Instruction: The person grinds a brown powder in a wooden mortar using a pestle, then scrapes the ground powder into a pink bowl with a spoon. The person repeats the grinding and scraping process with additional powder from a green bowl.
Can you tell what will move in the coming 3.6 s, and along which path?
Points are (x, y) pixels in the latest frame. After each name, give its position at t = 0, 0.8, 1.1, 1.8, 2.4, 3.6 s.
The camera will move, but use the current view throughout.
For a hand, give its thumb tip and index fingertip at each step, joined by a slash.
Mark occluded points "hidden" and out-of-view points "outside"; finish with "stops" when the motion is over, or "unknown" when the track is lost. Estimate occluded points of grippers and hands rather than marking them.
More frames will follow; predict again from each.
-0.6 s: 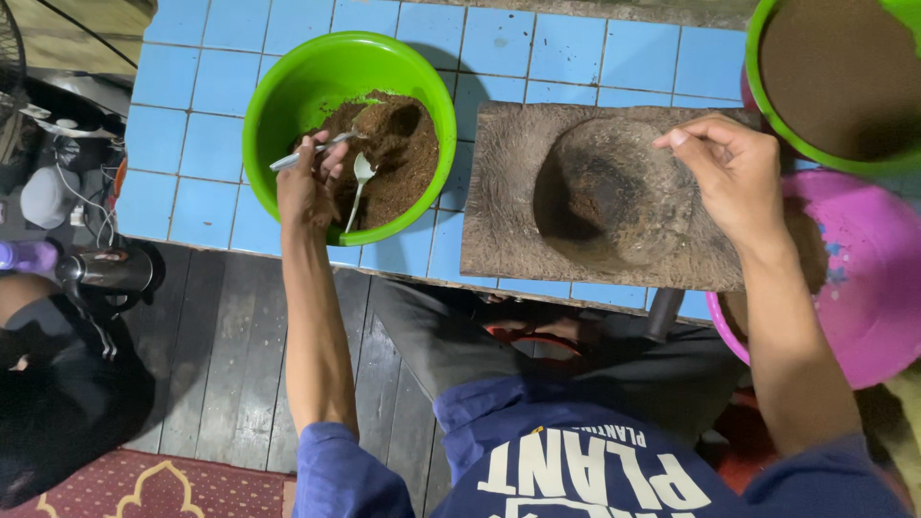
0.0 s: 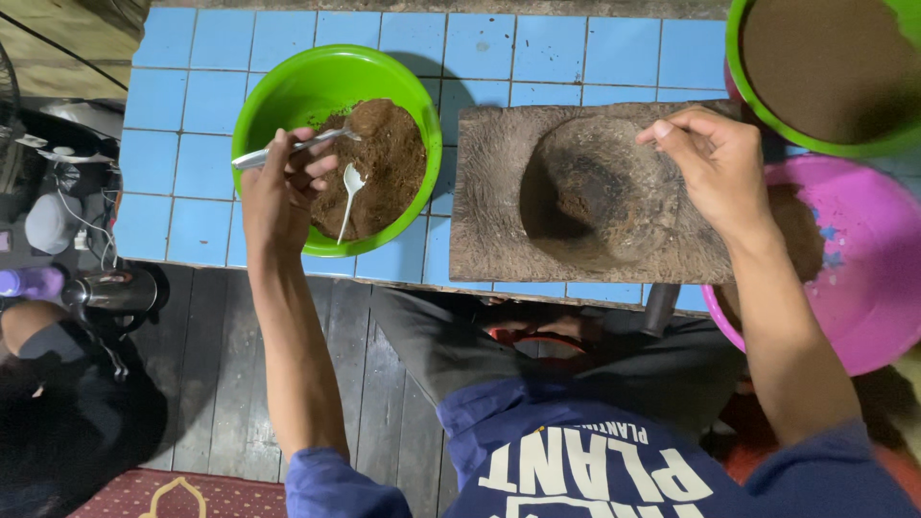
metal spoon: (312, 141) (531, 179) (522, 171) (521, 169) (540, 165) (536, 160)
left hand: (282, 132)/(312, 135) (537, 200)/(551, 187) (537, 189)/(544, 184) (549, 163)/(514, 204) (543, 156)/(554, 169) (539, 148)/(550, 167)
right hand: (654, 126)/(641, 137) (656, 127)/(642, 139) (660, 126)/(644, 137) (654, 131)/(647, 135) (765, 255)/(760, 252) (673, 323)/(657, 313)

